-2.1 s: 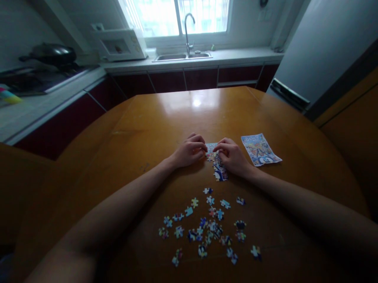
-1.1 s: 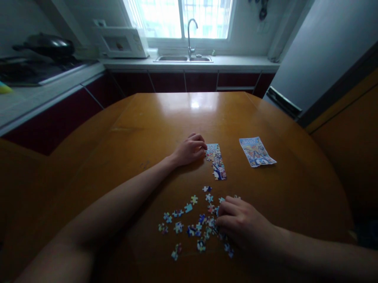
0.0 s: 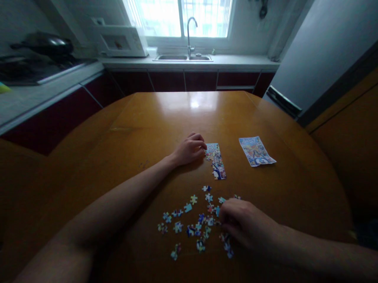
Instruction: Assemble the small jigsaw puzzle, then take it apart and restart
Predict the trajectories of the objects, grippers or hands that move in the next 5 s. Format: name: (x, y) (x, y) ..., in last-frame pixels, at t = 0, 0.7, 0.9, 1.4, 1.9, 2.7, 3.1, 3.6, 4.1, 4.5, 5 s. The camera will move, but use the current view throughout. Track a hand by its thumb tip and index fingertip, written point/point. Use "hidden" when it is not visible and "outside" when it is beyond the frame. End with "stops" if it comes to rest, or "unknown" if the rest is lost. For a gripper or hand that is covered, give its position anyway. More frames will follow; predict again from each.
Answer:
dark multicolored puzzle piece: (219, 222) (216, 150) (216, 150) (214, 153) (210, 160) stops
left hand: (204, 149)/(206, 151) (213, 156)/(213, 149) (214, 156)/(214, 150) (211, 156)/(213, 153) (209, 162)/(211, 162) (208, 163)/(211, 164) (207, 156)/(210, 159) (206, 159)/(206, 163) (208, 156)/(208, 161) stops
right hand: (227, 222)/(221, 226) (219, 149)/(219, 151) (218, 149)/(218, 153) (217, 150)/(216, 156) (220, 152)/(218, 156) (220, 156)/(215, 160) (220, 156)/(215, 160) (217, 161)/(210, 165) stops

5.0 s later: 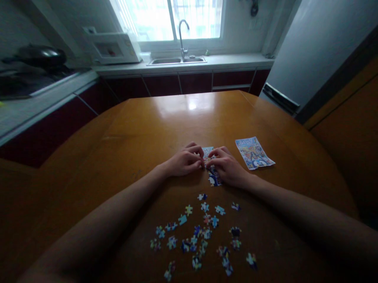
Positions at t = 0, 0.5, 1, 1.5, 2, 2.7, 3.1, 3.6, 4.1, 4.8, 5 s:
pale multicolored puzzle piece: (236, 244) (236, 244) (236, 243) (225, 215) (210, 157) (208, 157) (208, 161) (207, 170) stops
left hand: (203, 164)/(205, 168) (200, 155)/(201, 164) (200, 156)/(200, 164) (201, 156)/(200, 164) (206, 161)/(205, 153) (208, 162)/(208, 157) (207, 164)/(209, 162) (205, 174)/(208, 174) (206, 173)/(208, 175) (204, 173)/(207, 174) (202, 165)/(202, 169)
right hand: (213, 165)/(206, 169) (218, 159)/(209, 158) (237, 247)/(238, 250) (232, 220)/(223, 220) (210, 154)/(212, 155) (210, 158)/(212, 161) (213, 156)/(214, 159) (214, 160)/(213, 162) (214, 162)/(210, 163) (214, 163)/(209, 167) (216, 164)/(209, 168)

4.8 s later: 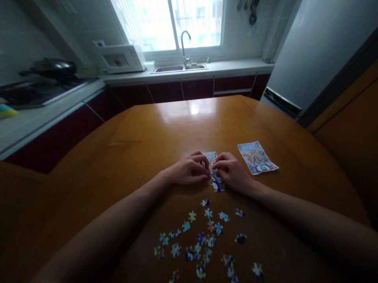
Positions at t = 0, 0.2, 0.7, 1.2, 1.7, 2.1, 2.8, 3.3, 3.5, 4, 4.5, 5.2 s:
left hand: (207, 179)/(210, 180) (205, 170)/(205, 174) (206, 175)/(207, 179) (207, 175)/(207, 179) (207, 169)/(205, 174) (207, 174)/(209, 177) (208, 173)/(206, 176) (206, 165)/(197, 173) (205, 164)/(197, 172) (205, 164)/(196, 172) (205, 164)/(197, 171) (205, 163)/(201, 170)
right hand: (217, 168)/(212, 172) (219, 169)/(213, 173) (215, 175)/(209, 181) (215, 174)/(209, 181) (221, 166)/(213, 171) (217, 173)/(210, 179) (223, 166)/(214, 170) (221, 167)/(213, 172) stops

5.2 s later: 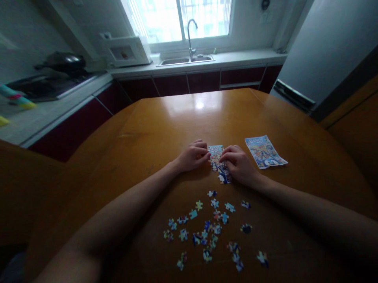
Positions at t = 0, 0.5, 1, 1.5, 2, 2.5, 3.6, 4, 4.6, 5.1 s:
blue and white puzzle piece: (182, 220) (182, 220) (182, 218) (199, 186) (215, 167) (215, 170) stops
left hand: (212, 155)/(208, 162) (211, 153)/(208, 161) (211, 152)/(207, 160) (211, 153)/(208, 160) (215, 168)/(215, 168) (216, 172)/(215, 171) (215, 174)/(215, 173) (213, 164)/(213, 168) (214, 165)/(215, 171) (214, 170)/(212, 175)
right hand: (226, 160)/(220, 165) (220, 166)/(213, 166) (185, 219)/(190, 217) (206, 184)/(203, 189) (220, 168)/(217, 173) (218, 170)/(216, 174) (224, 170)/(216, 175) (225, 166)/(221, 173) (225, 166)/(220, 172) (224, 170)/(217, 176)

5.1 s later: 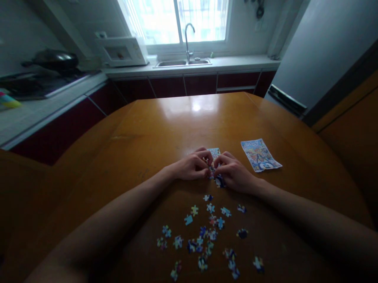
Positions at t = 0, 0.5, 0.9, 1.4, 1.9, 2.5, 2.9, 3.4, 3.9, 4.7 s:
left hand: (210, 173)/(208, 178) (210, 169)/(206, 174) (211, 168)/(206, 174) (210, 173)/(206, 178) (209, 162)/(205, 170) (208, 157)/(203, 165) stops
right hand: (220, 173)/(214, 180) (221, 171)/(216, 177) (221, 171)/(214, 176) (220, 172)/(213, 179) (222, 167)/(217, 174) (221, 166)/(216, 171) (220, 193)/(217, 196) (220, 222)/(222, 222) (222, 223)/(220, 223) (220, 220)/(218, 219)

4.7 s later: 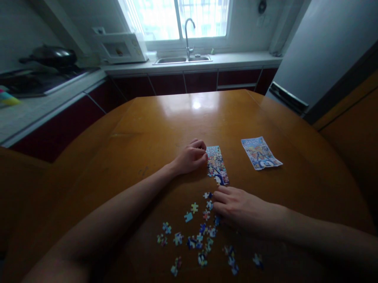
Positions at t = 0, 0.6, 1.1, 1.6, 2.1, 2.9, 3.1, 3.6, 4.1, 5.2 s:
light blue puzzle piece: (217, 220) (217, 220) (217, 217) (216, 185) (219, 163) (215, 179) stops
left hand: (208, 155)/(203, 163) (208, 155)/(204, 163) (208, 155)/(203, 164) (211, 162)/(215, 161) (216, 167)/(219, 164) (212, 181)/(215, 183) (211, 182)/(214, 184) (212, 172)/(201, 176) (213, 177)/(207, 181) (213, 177)/(212, 181)
right hand: (220, 217)/(218, 216) (221, 220)/(219, 219) (222, 218)/(220, 218) (220, 184)/(216, 189) (221, 162)/(218, 160) (222, 159)/(220, 162) (222, 160)/(220, 163) (225, 164)/(218, 167) (219, 178)/(215, 185) (220, 176)/(215, 184)

